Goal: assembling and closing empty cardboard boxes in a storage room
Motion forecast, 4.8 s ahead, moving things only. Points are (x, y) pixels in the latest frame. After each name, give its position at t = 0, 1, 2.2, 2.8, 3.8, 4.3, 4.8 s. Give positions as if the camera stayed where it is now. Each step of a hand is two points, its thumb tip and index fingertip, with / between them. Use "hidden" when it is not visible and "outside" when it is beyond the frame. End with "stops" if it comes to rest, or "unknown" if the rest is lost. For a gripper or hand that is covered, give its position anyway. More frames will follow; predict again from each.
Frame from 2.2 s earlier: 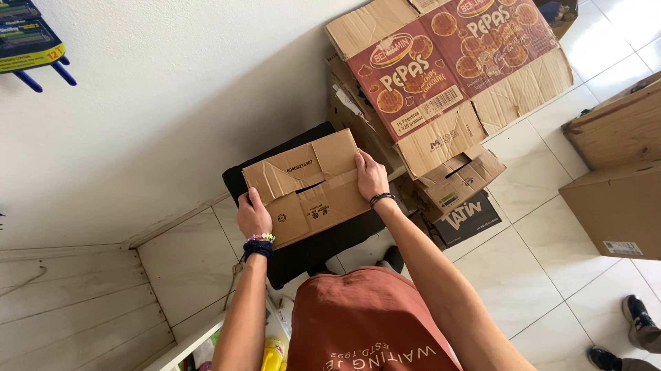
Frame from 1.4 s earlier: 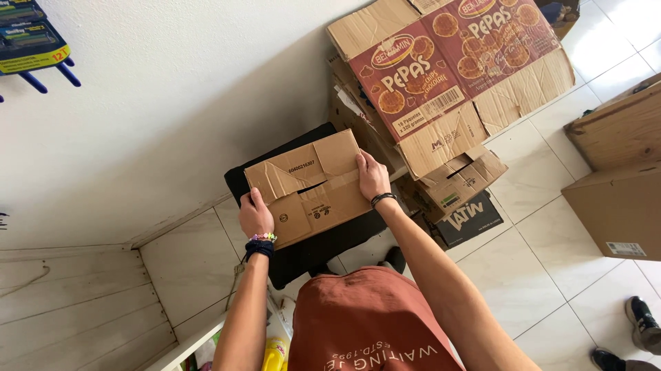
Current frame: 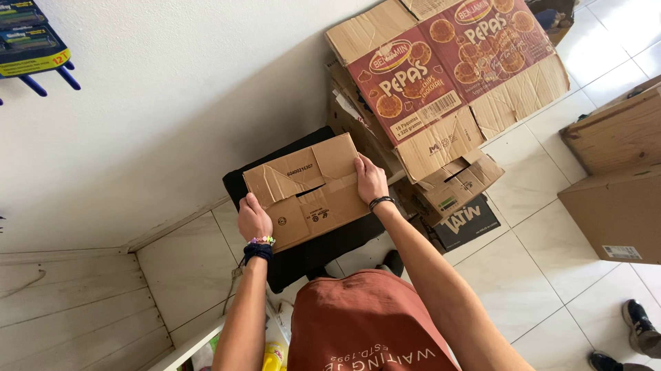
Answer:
right hand: (358, 158)/(355, 151) (358, 157)/(356, 151) (359, 157)/(356, 151) (361, 157)/(357, 150) (348, 161)/(348, 144) (349, 162)/(349, 144) (350, 164)/(359, 167)

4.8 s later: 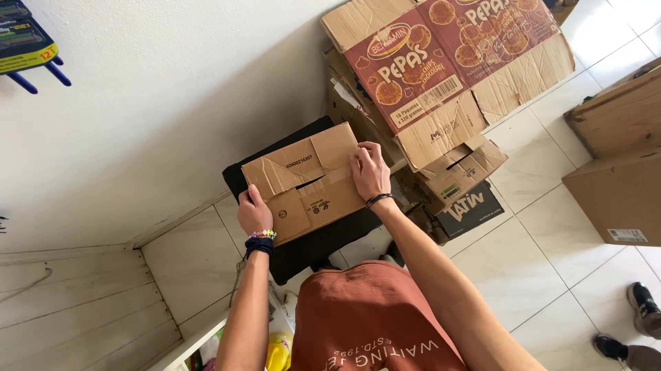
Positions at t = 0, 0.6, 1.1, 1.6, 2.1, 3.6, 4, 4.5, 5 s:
right hand: (349, 155)/(359, 158) (350, 154)/(358, 157) (350, 152)/(358, 156) (350, 154)/(360, 138) stops

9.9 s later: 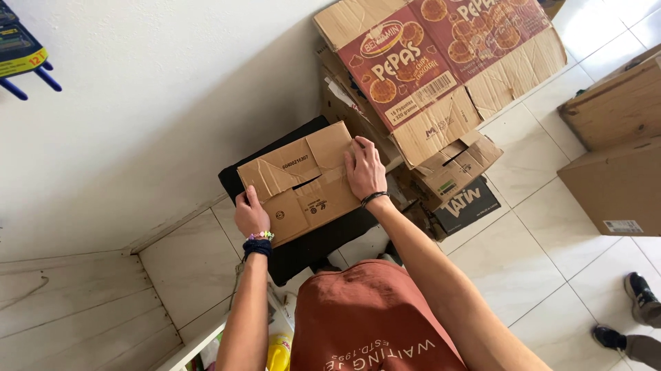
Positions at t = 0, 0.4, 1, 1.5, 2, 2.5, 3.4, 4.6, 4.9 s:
small plain brown cardboard box: (304, 182) (304, 182) (305, 182) (309, 183) (312, 186) (343, 212) (532, 288) (499, 249) (499, 249)
left hand: (248, 186)/(250, 194) (249, 185)/(249, 193) (264, 184)/(250, 193) (272, 182)/(254, 184) (272, 181)/(258, 181) (305, 198)/(292, 193) (514, 266)/(492, 246) (467, 252)/(459, 235) (450, 272)/(438, 261)
right hand: (345, 153)/(354, 141) (346, 153)/(354, 140) (350, 151)/(356, 145) (352, 151)/(357, 152) (359, 159)/(362, 161) (386, 210)/(395, 198) (570, 310)/(565, 309) (499, 273)/(508, 282) (474, 292)/(482, 294)

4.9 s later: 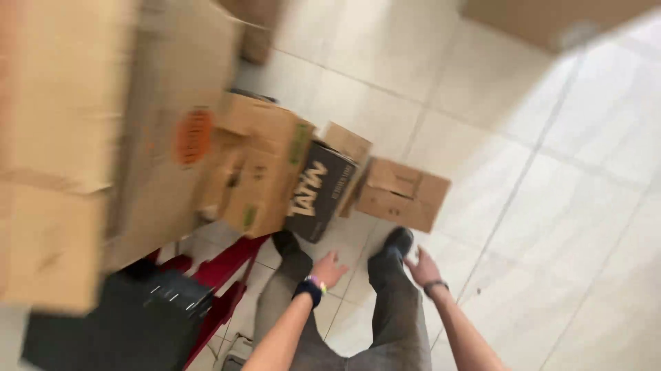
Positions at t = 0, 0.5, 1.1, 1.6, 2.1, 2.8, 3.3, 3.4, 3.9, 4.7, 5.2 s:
red Pepas cardboard box: (54, 144) (54, 144) outside outside outside outside outside outside outside outside outside
left hand: (350, 264)/(339, 251) (72, 297)/(97, 288) outside/(23, 233) outside outside outside outside outside outside outside outside
right hand: (401, 256)/(418, 245) (356, 259)/(369, 246) (319, 284)/(336, 273) (335, 242)/(349, 219) outside outside outside outside outside outside outside

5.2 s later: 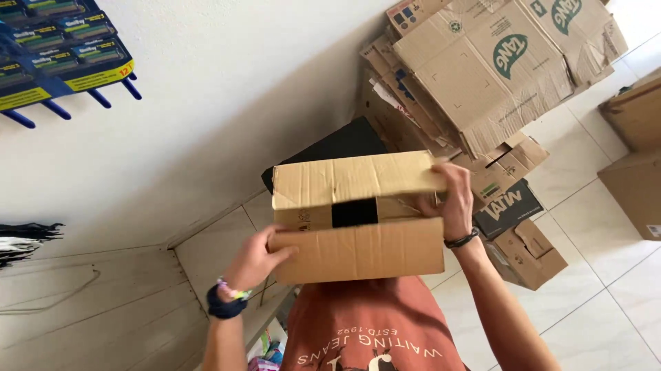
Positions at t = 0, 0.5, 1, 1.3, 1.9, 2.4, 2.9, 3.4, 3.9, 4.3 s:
red Pepas cardboard box: (357, 218) (348, 212) (338, 198) (335, 199) (341, 201) (336, 202) (334, 200) (342, 203) (326, 203) (347, 182)
left hand: (300, 255)/(295, 234) (293, 235)/(258, 200) (302, 238)/(244, 212) (302, 243)/(246, 224) (356, 196)/(342, 145) (346, 142)/(372, 125) (308, 144)/(342, 144) (344, 209)/(345, 175) (309, 194)/(272, 155) (314, 183)/(283, 169)
right hand: (412, 197)/(431, 170) (411, 197)/(420, 170) (397, 162)/(413, 137) (382, 148)/(390, 123) (384, 158)/(389, 132) (334, 181)/(365, 127) (371, 166)/(364, 142) (359, 176)/(358, 147) (370, 199)/(422, 171) (351, 144)/(385, 107)

